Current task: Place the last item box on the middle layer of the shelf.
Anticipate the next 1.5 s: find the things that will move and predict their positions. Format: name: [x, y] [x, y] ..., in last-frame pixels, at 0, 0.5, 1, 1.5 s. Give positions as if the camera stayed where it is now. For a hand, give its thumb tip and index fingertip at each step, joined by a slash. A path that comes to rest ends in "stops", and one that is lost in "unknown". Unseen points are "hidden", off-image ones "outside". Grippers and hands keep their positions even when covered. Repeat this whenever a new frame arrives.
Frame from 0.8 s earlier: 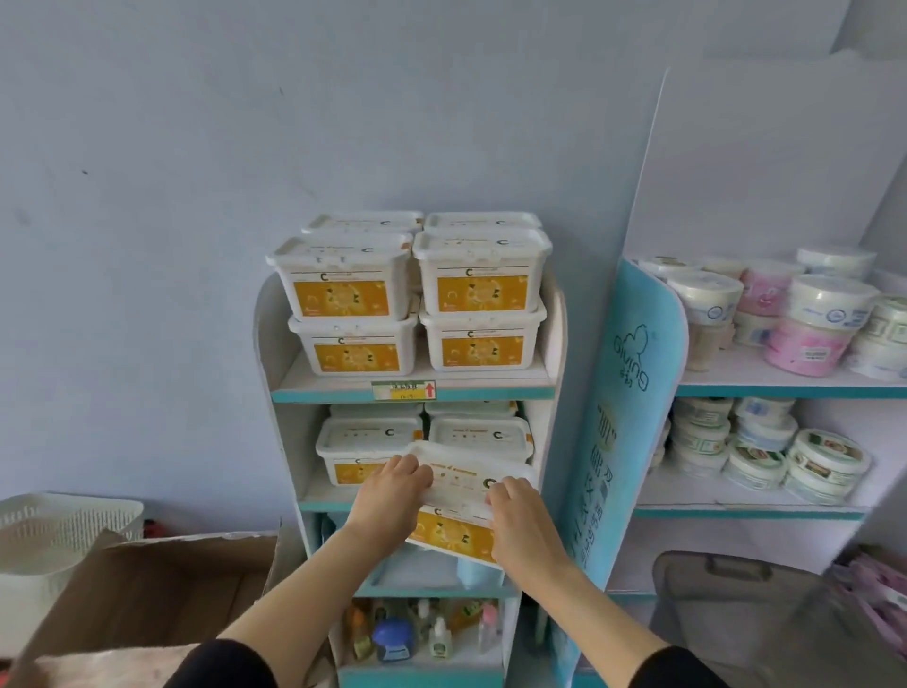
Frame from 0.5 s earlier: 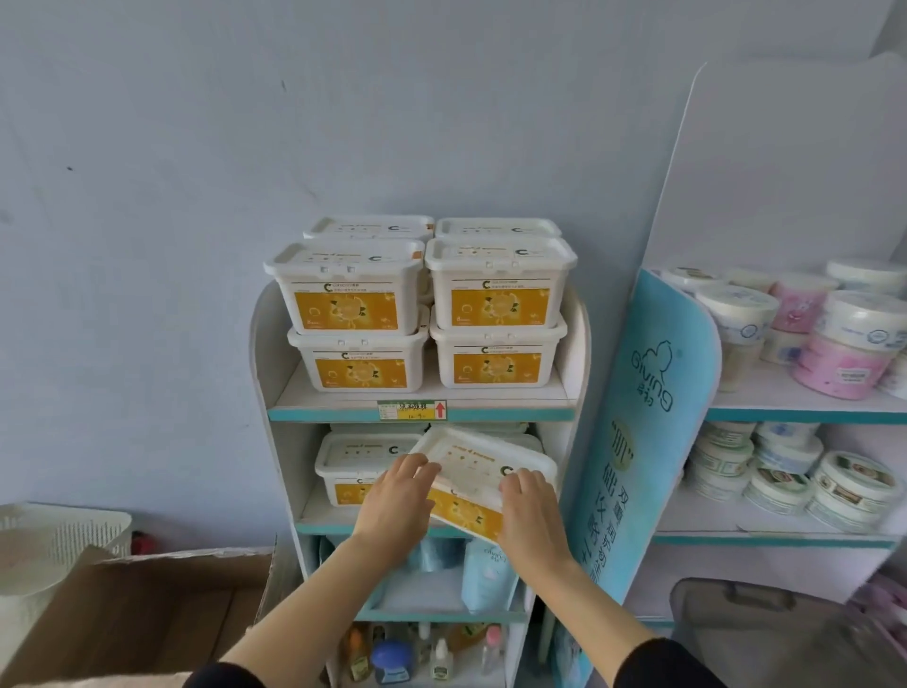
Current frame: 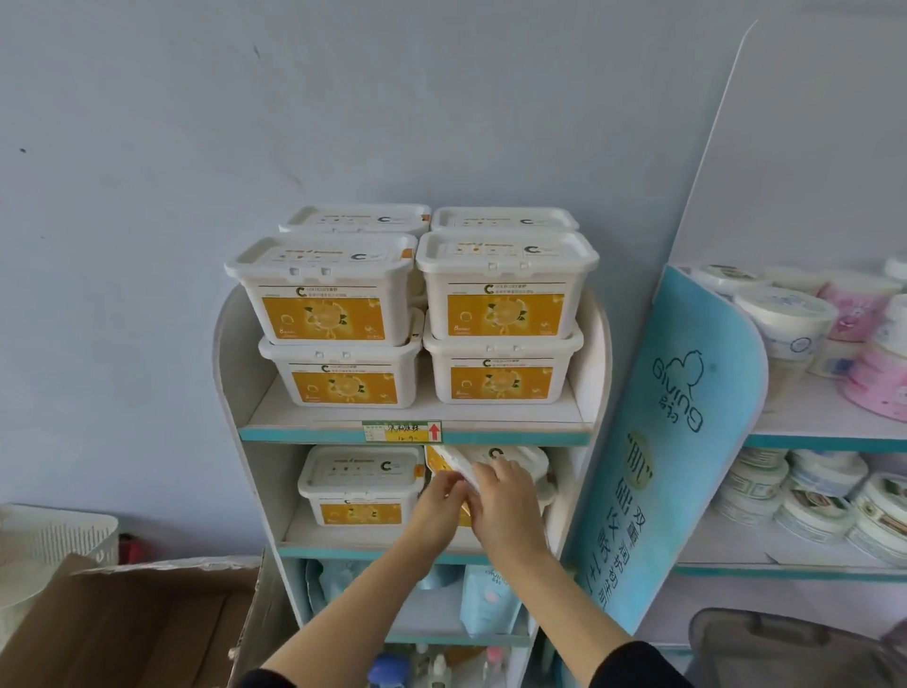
left hand: [461, 484]/[472, 482] [492, 484]/[470, 469] [467, 488]/[468, 470] [472, 479]/[463, 476]
right hand: [458, 514]/[468, 487] [513, 463]/[517, 448] [489, 503]/[492, 472] [507, 480]/[513, 455]

